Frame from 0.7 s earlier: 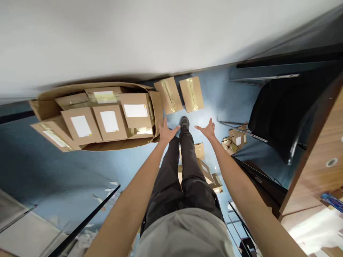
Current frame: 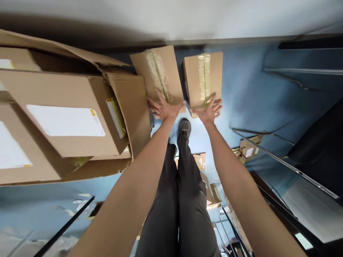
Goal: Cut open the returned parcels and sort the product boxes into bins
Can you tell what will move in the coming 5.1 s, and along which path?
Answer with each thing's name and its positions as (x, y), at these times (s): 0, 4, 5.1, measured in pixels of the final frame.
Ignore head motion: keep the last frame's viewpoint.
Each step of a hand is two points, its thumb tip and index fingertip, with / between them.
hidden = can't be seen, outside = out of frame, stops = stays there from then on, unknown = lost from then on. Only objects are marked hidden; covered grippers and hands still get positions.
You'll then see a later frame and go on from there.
large taped cardboard box: (158, 77) outside outside
taped cardboard box: (204, 81) hidden outside
left hand: (184, 104)/(156, 91) outside outside

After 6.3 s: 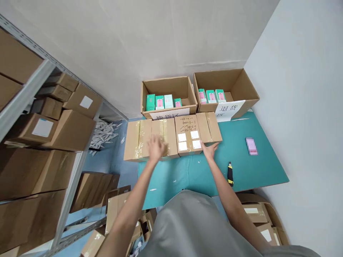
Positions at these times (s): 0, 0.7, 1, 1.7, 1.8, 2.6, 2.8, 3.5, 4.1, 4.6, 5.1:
small oblong cardboard parcel with white labels: (210, 128) (208, 126) (208, 126) (215, 146) (216, 150) (223, 175) (222, 181) (195, 181) (195, 180) (189, 179) (190, 180)
left hand: (164, 143)/(159, 136) (192, 157)/(190, 142) (194, 162)/(191, 148) (210, 151)/(206, 137) (213, 147)/(209, 134) (228, 187)/(235, 182) (221, 197)/(228, 190) (184, 211)/(184, 198) (176, 179)/(174, 174) (175, 195)/(167, 187) (184, 175)/(183, 171)

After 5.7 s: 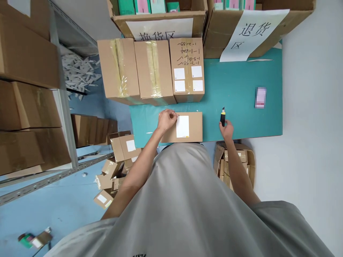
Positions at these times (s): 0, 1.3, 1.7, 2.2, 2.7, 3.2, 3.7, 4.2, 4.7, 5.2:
black and yellow utility knife: (223, 119) (187, 125) (188, 125) (191, 122) (189, 127) (190, 121) (192, 117) (190, 119) (187, 126) (213, 123)
small white label scrap: hidden hidden hidden hidden hidden hidden (173, 118) (168, 128) stops
left hand: (176, 116)/(177, 117) (178, 117)/(177, 118) (178, 116)/(177, 118) (178, 116)/(176, 119) (179, 116)/(177, 118) (177, 116)/(175, 119) (172, 118)/(171, 119) (167, 127)/(167, 128) (168, 133)/(166, 126) (169, 126)/(161, 123)
right hand: (220, 123)/(224, 121) (193, 128)/(190, 121) (193, 128)/(190, 121) (195, 125)/(195, 118) (192, 129)/(190, 122) (194, 123)/(193, 116) (197, 121)/(197, 114) (197, 121)/(198, 114) (195, 128)/(196, 121) (216, 124)/(219, 121)

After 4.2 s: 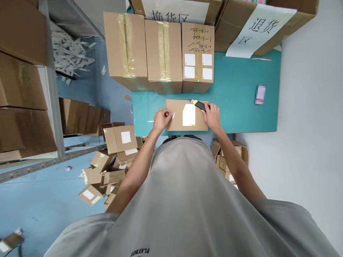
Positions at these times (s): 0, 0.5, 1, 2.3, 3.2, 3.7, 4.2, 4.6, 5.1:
small oblong cardboard parcel with white labels: (186, 116) (187, 116) (187, 116) (184, 112) (185, 111) (183, 116) (183, 113) (182, 117) (183, 122)
black and yellow utility knife: (199, 105) (193, 112) (218, 112) (214, 117) stops
left hand: (172, 115)/(172, 115) (173, 120)/(171, 113) (174, 113)/(167, 110) (166, 115)/(164, 117) (167, 124)/(166, 122) (158, 120)/(162, 123) (166, 128)/(165, 128) (159, 117)/(159, 117) (159, 130)/(161, 128)
right hand: (203, 110)/(203, 104) (201, 117)/(202, 111) (220, 115)/(222, 114) (204, 117)/(203, 121) (203, 121)/(203, 121) (206, 121)/(203, 126) (201, 127)/(204, 130) (205, 117)/(204, 120) (204, 126)/(204, 128)

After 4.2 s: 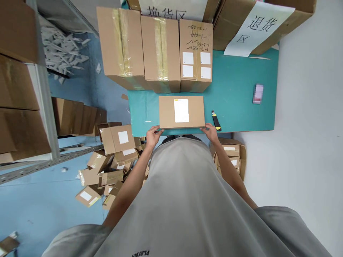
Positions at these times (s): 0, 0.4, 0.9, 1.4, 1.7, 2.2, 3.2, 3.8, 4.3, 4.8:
small oblong cardboard parcel with white labels: (182, 112) (181, 117) (181, 122) (180, 117) (180, 114) (179, 115) (177, 116) (180, 115) (184, 113) (187, 112)
left hand: (164, 128)/(163, 127) (157, 117)/(157, 117) (158, 130)/(159, 128) (165, 131)/(162, 129) (160, 120)/(159, 120) (156, 127)/(157, 128) (155, 118)/(156, 118) (160, 116)/(161, 117) unknown
right hand: (199, 126)/(202, 130) (203, 116)/(202, 119) (202, 125)/(202, 127) (195, 131)/(198, 131) (199, 119)/(199, 121) (201, 122)/(200, 126) (200, 115)/(199, 118) (202, 114)/(204, 121) unknown

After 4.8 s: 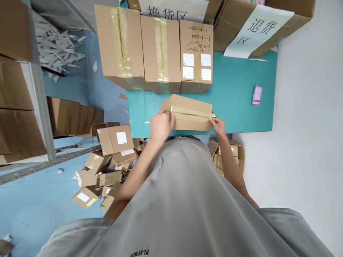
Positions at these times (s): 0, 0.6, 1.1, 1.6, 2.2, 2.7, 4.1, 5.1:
taped cardboard box: (161, 52) (161, 52) (161, 52) (161, 52) (161, 52) (161, 52) hidden (194, 58)
cardboard box with handwriting and four labels: (197, 54) (197, 54) (197, 54) (197, 54) (197, 54) (197, 54) hidden (227, 58)
small oblong cardboard parcel with white labels: (188, 114) (161, 118) (147, 120) (170, 117) (173, 115) (174, 116) (174, 103) (174, 103)
left hand: (174, 115)/(172, 117) (140, 123)/(137, 124) unknown
right hand: (207, 115)/(207, 121) (168, 117)/(171, 120) (128, 127)/(122, 126) (192, 113)/(194, 117) (191, 129)/(195, 130) (194, 129)/(195, 131) unknown

